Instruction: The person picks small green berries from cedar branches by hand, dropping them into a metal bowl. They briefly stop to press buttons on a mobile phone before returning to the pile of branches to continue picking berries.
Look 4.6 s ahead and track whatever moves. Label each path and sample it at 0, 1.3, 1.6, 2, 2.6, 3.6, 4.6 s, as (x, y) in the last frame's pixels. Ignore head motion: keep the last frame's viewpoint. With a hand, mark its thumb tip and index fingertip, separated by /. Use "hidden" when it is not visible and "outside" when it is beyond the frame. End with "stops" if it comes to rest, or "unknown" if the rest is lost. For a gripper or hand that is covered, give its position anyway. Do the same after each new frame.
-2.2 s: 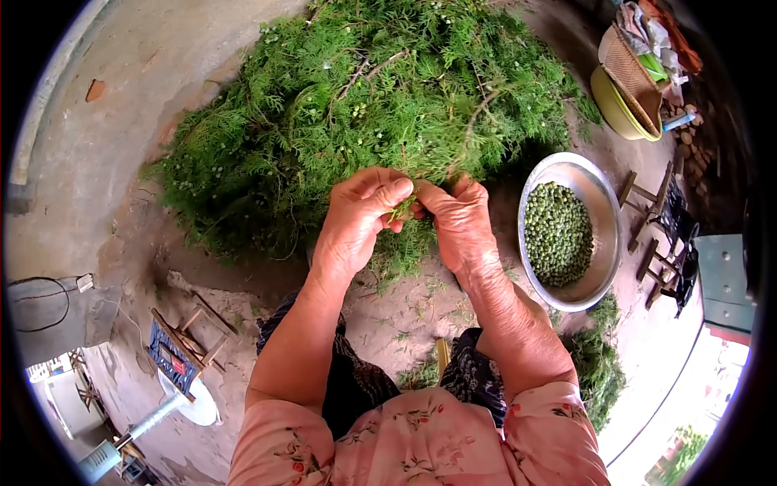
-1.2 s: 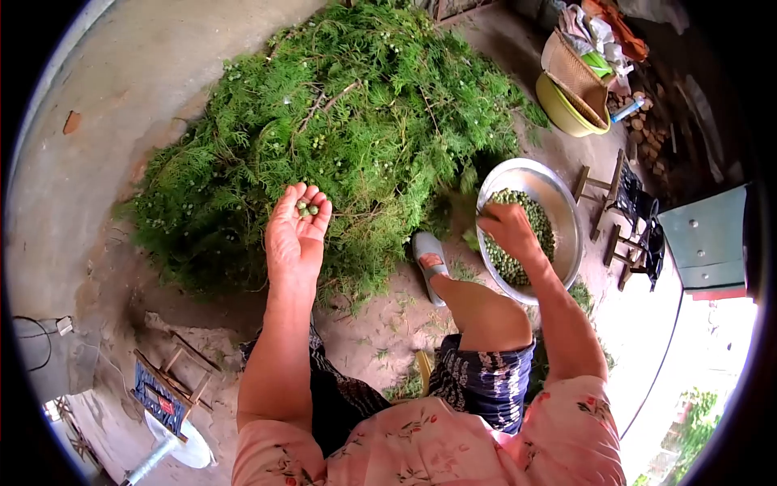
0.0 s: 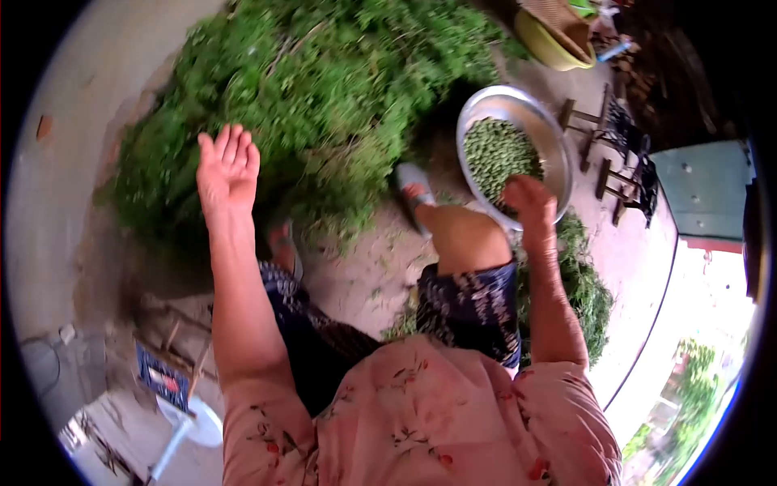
left hand: (201, 136)/(228, 127) (166, 244)/(178, 243) (110, 295)/(118, 287) (132, 359)/(135, 352) (139, 368)/(141, 361) (115, 296)/(117, 289) (122, 257)/(127, 248)
right hand: (512, 188)/(509, 178) (335, 251)/(328, 238) (305, 261)/(298, 248) (256, 266)/(250, 255) (222, 305)/(215, 296) (217, 311)/(217, 298) (220, 120)/(221, 125)

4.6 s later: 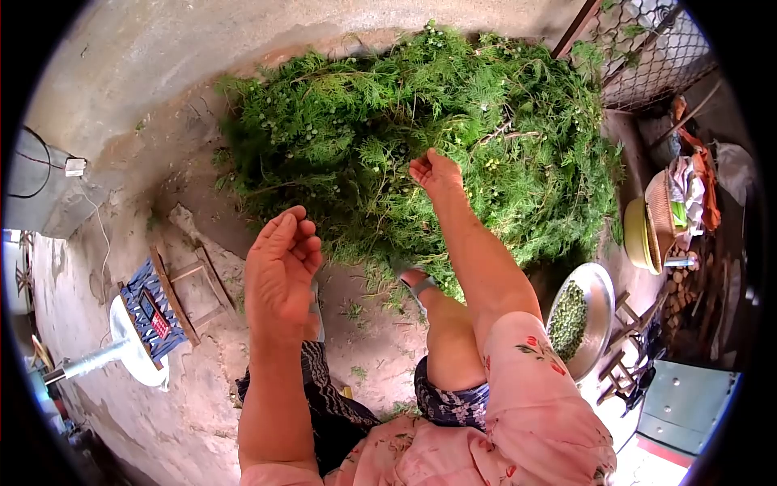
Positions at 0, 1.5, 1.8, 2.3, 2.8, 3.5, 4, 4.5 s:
leafy cedar sprig: (407, 164) (335, 254) (355, 256) (364, 258) (353, 271) (356, 262) (356, 276) (351, 242)
left hand: (288, 218)/(297, 211) (342, 242)/(339, 219) (358, 244)/(350, 229) (356, 234)/(349, 234) (340, 233)/(338, 245) (354, 236)/(347, 241) (348, 234)/(353, 229) (337, 230)/(329, 208)
right hand: (429, 149)/(424, 153) (371, 204)/(360, 187) (357, 226)/(355, 204) (364, 232)/(366, 215) (364, 232)/(362, 221) (352, 229)/(350, 208) (396, 195)/(381, 199) (411, 185)/(401, 183)

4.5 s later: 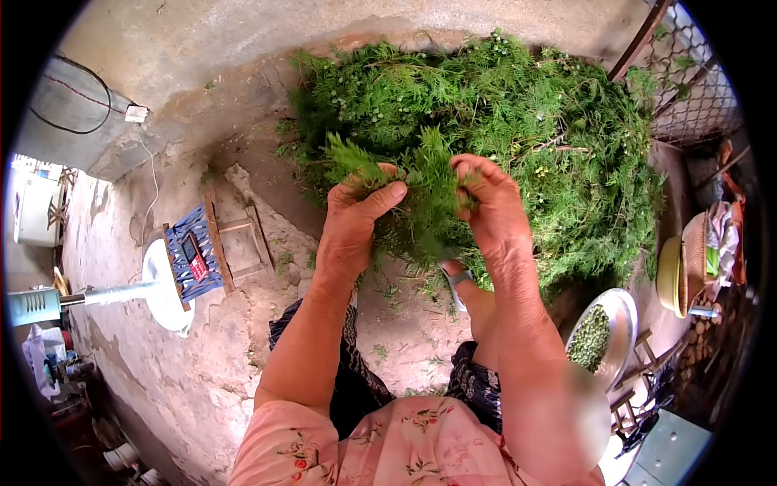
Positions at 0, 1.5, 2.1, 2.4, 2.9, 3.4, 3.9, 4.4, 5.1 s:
leafy cedar sprig: (413, 194) (359, 192) (374, 199) (386, 204) (528, 240) (536, 438) (536, 438) (536, 438) hidden
left hand: (400, 187)/(396, 169) (314, 163)/(329, 152) (320, 159)/(338, 146) (307, 158)/(325, 142) (289, 159)/(303, 151) (303, 158)/(314, 154) (331, 156)/(341, 154) (337, 156)/(347, 152) (333, 156)/(341, 151)
right hand: (468, 163)/(459, 159) (455, 204)/(455, 206) (426, 217)/(440, 232) (447, 217)/(458, 233) (553, 267)/(563, 277) (549, 380)/(554, 387) (599, 355)/(598, 345) (539, 304)/(538, 299) (526, 254)/(531, 254)

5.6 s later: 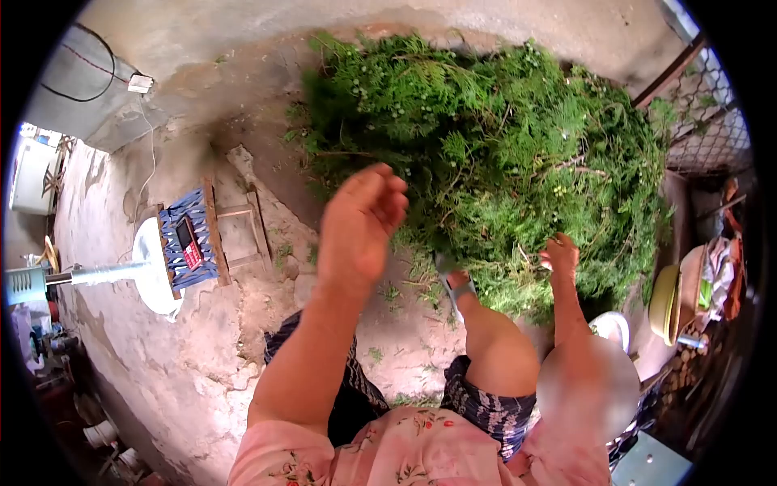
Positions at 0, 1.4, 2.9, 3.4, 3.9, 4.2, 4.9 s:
bunch of cedar foliage: (388, 91) (372, 95) (536, 127) (484, 143) hidden hidden hidden
left hand: (373, 178)/(383, 171) (321, 241)/(336, 234) (376, 230)/(386, 222) (405, 279)/(422, 274) (345, 306)/(346, 285) (343, 278)/(345, 261) (351, 263)/(352, 249)
right hand: (550, 241)/(556, 233) (407, 106)/(397, 66) (588, 225)/(606, 182) (448, 163)/(447, 157) (355, 165)/(346, 158) (351, 142)/(354, 141) (357, 173)/(348, 157)

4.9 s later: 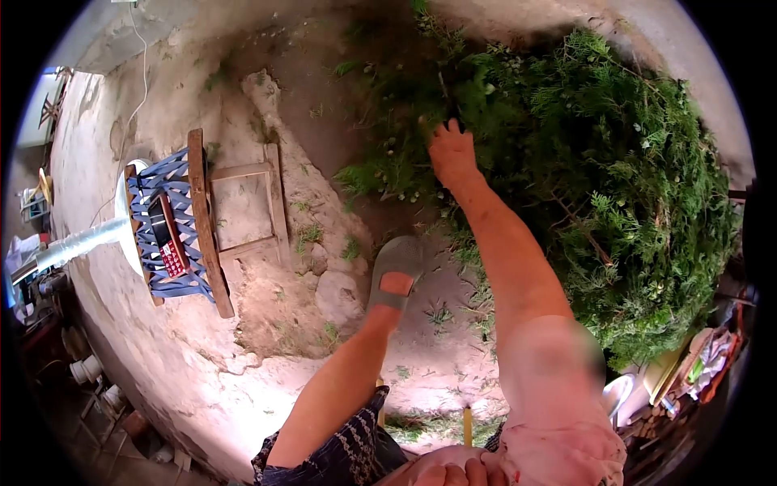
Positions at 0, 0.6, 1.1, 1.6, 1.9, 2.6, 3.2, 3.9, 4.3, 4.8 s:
large bunch of cedar branches with berries: (437, 128) (522, 65) (722, 159) (646, 215) (639, 226) (647, 203) (632, 189) stops
left hand: (470, 396)/(474, 368) outside/(518, 470) (526, 463)/(537, 461) (548, 444)/(557, 443) (553, 448)/(561, 448) (547, 446)/(559, 444) (484, 482)/(504, 466) (393, 485)/(407, 453) (395, 482)/(410, 451) outside/(407, 465)
right hand: (442, 153)/(433, 126) (587, 88)/(584, 59) unknown

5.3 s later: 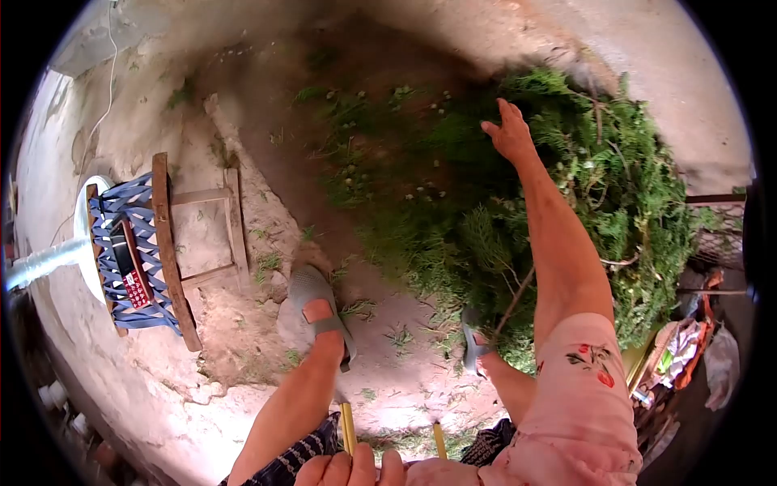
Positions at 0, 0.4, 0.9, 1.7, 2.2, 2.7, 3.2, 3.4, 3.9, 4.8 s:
small cedar frond: (467, 134) (453, 156) (665, 217) hidden hidden hidden hidden hidden hidden hidden
cedar twig with bare stem: hidden hidden (475, 277) (483, 246) (707, 231) hidden hidden hidden hidden hidden
clump of loose cedar sprigs: hidden hidden hidden (396, 243) (396, 243) (417, 224) (629, 302) (682, 277) hidden hidden
left hand: outside/(380, 455) (406, 472)/(397, 427) outside/(410, 470) (367, 368)/(367, 360) (367, 266)/(357, 250) (404, 247)/(383, 227) (581, 340)/(595, 296) (474, 256)/(460, 222) (405, 211)/(386, 189) (366, 166)/(351, 149)
right hand: (486, 123)/(496, 95) (470, 169)/(470, 147) (671, 245)/(684, 210) (469, 238)/(460, 227) (710, 260)/(718, 238) (638, 295)/(654, 273) (627, 292)/(626, 272) (677, 286)/(681, 272) (461, 209)/(463, 185) (468, 114)/(477, 105)

